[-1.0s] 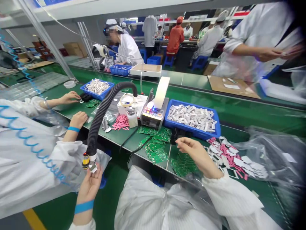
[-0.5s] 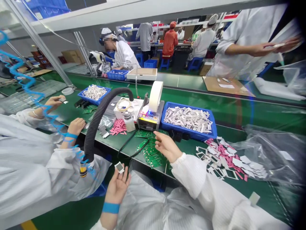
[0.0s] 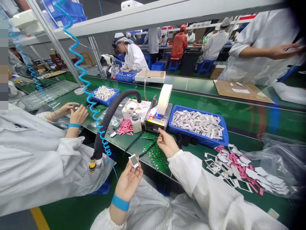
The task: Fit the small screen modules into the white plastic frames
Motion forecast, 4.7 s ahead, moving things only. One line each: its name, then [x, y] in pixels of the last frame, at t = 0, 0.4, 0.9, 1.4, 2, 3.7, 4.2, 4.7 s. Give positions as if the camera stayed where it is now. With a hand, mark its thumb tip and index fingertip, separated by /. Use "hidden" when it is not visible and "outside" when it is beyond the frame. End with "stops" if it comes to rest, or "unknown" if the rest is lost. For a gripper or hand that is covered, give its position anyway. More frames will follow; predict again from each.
white plastic frame with fitted screen: [134, 160] [142, 159] [156, 163] [156, 163] [177, 192] [163, 171] [186, 184] [178, 178]
green circuit board: hidden hidden hidden hidden hidden hidden [201, 163] [194, 161]
piece of clear tape: hidden [150, 155] [157, 164] hidden hidden hidden hidden hidden
left hand: [133, 162]/[133, 158] [140, 158]/[142, 155] [154, 163]/[156, 157] [154, 162]/[156, 157] [175, 192]/[176, 183] [158, 166]/[166, 167] [184, 172]/[188, 167] [178, 169]/[180, 160]
right hand: [160, 127]/[158, 128] [151, 149]/[155, 152] [160, 161]/[162, 166] [160, 157]/[161, 160] [182, 191]/[175, 186] unknown

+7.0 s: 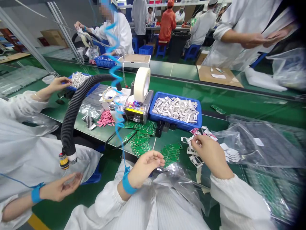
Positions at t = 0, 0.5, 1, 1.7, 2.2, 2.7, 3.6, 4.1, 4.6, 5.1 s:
white plastic frame: [195, 132] [154, 156] [137, 164] [79, 162] [97, 170] [145, 189] [159, 190] [159, 185] [156, 169] [162, 170]
small dark screen module: hidden hidden [173, 127] [86, 161] [102, 174] [157, 173] [165, 169] [163, 166] [163, 160] [169, 161]
left hand: [164, 160]/[164, 158] [151, 151]/[158, 155] [137, 160]/[141, 156] [77, 162]/[77, 153] [94, 170]/[101, 164] [141, 194]/[156, 186] [159, 206]/[169, 186] [159, 197]/[168, 180] [153, 169]/[164, 167] [159, 171]/[169, 169]
right hand: [193, 140]/[193, 144] [158, 165]/[152, 162] [174, 128]/[176, 127] [83, 159]/[86, 159] [100, 174]/[94, 172] [160, 167]/[157, 164] [174, 162]/[172, 167] [172, 160]/[170, 165] [191, 176]/[192, 184] [175, 169]/[176, 156]

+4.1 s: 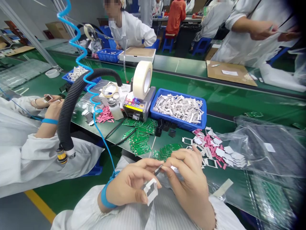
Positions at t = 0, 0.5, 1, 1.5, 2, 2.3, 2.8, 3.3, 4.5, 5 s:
white plastic frame: [151, 191] [152, 171] [157, 174] [145, 177] [154, 198] [155, 196] [156, 193] [156, 193] [148, 169] [143, 167]
small dark screen module: [159, 169] [160, 163] [166, 164] [161, 171] [161, 174] [161, 172] [161, 171] [160, 171] [162, 167] [157, 161]
left hand: [150, 205]/[162, 186] [147, 172]/[160, 169] [153, 175]/[165, 173] [140, 174]/[157, 177] [152, 215]/[167, 193] [154, 213]/[169, 192] [154, 209]/[169, 190] [155, 209]/[169, 189] [143, 163]/[157, 169] [139, 162]/[154, 164]
right hand: [168, 164]/[166, 168] [188, 181]/[189, 190] [172, 172]/[174, 158] [167, 185]/[164, 164] [167, 164]/[167, 169] [167, 163]/[167, 169] [167, 163]/[167, 169] [167, 163]/[167, 169] [183, 169]/[183, 163] [165, 165]/[161, 156]

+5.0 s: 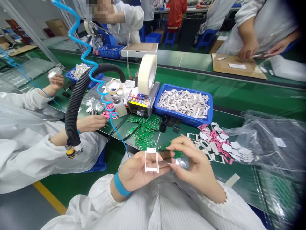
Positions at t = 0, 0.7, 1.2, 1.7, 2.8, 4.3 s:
white plastic frame: [152, 160] [156, 157] [159, 155] [165, 160] [168, 165] [162, 153]
small dark screen module: [165, 155] [156, 157] [159, 155] [165, 160] [168, 166] hidden
thin white backlight panel: hidden hidden hidden [197, 154] [175, 154] [163, 153]
left hand: [147, 156]/[163, 158] [155, 157]/[163, 148] [155, 152]/[162, 149] [160, 160]/[172, 157] [165, 166]/[173, 159] [162, 158]/[162, 146]
right hand: [173, 160]/[169, 150] [152, 181]/[155, 150] [208, 139]/[207, 135] [206, 148]/[195, 149] [182, 158]/[178, 160] [163, 156]/[161, 156]

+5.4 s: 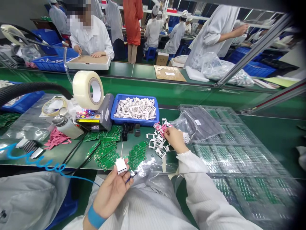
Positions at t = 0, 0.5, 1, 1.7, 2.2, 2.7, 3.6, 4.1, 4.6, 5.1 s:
white plastic frame: [121, 166] [118, 167] [116, 167] [103, 171] [87, 169] [93, 177] [14, 216] [72, 180] [77, 180] [82, 178]
thin white backlight panel: [121, 165] [118, 167] [116, 167] [103, 170] [86, 169] hidden hidden hidden hidden hidden
small pink connector strip: hidden hidden [167, 127] [105, 177] [90, 173] hidden hidden hidden hidden hidden
piece of clear tape: hidden hidden hidden hidden hidden hidden [94, 129] [73, 182] [78, 181] hidden
left hand: [118, 164]/[123, 159] [114, 165]/[123, 160] [111, 165]/[122, 160] [98, 172]/[110, 163] [83, 170]/[89, 167] [87, 188]/[86, 176] [10, 221]/[13, 206] [71, 182]/[82, 172] [71, 185]/[79, 169] [87, 177]/[89, 170]
right hand: [163, 133]/[166, 131] [167, 131]/[166, 131] [167, 128]/[167, 130] [111, 169]/[109, 177] [94, 190]/[91, 166] [97, 179]/[97, 177] [96, 124]/[95, 126] [71, 196]/[73, 203] [84, 172]/[87, 178] [78, 208]/[77, 178]

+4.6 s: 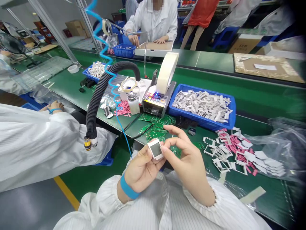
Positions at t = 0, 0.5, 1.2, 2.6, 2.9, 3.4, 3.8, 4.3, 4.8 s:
white plastic frame: [156, 149] [151, 149] [163, 155] [177, 165] [176, 167] [179, 166] [177, 165] hidden hidden
green circuit board: hidden hidden hidden [175, 150] [173, 150] [175, 151] [173, 150] [210, 120] [243, 101]
left hand: [154, 150]/[155, 141] [153, 150]/[154, 146] [160, 149]/[164, 146] [175, 152]/[180, 152] [176, 157]/[179, 150] [177, 158]/[180, 156] [175, 153]/[179, 149] [187, 141]/[187, 133] [158, 150]/[155, 146]
right hand: [162, 145]/[163, 151] [148, 170]/[148, 147] [189, 146]/[195, 145] [190, 173]/[182, 164] [186, 171]/[177, 163] [194, 171]/[183, 163] [189, 169]/[179, 161] [221, 130]/[221, 128] [244, 103]/[248, 100]

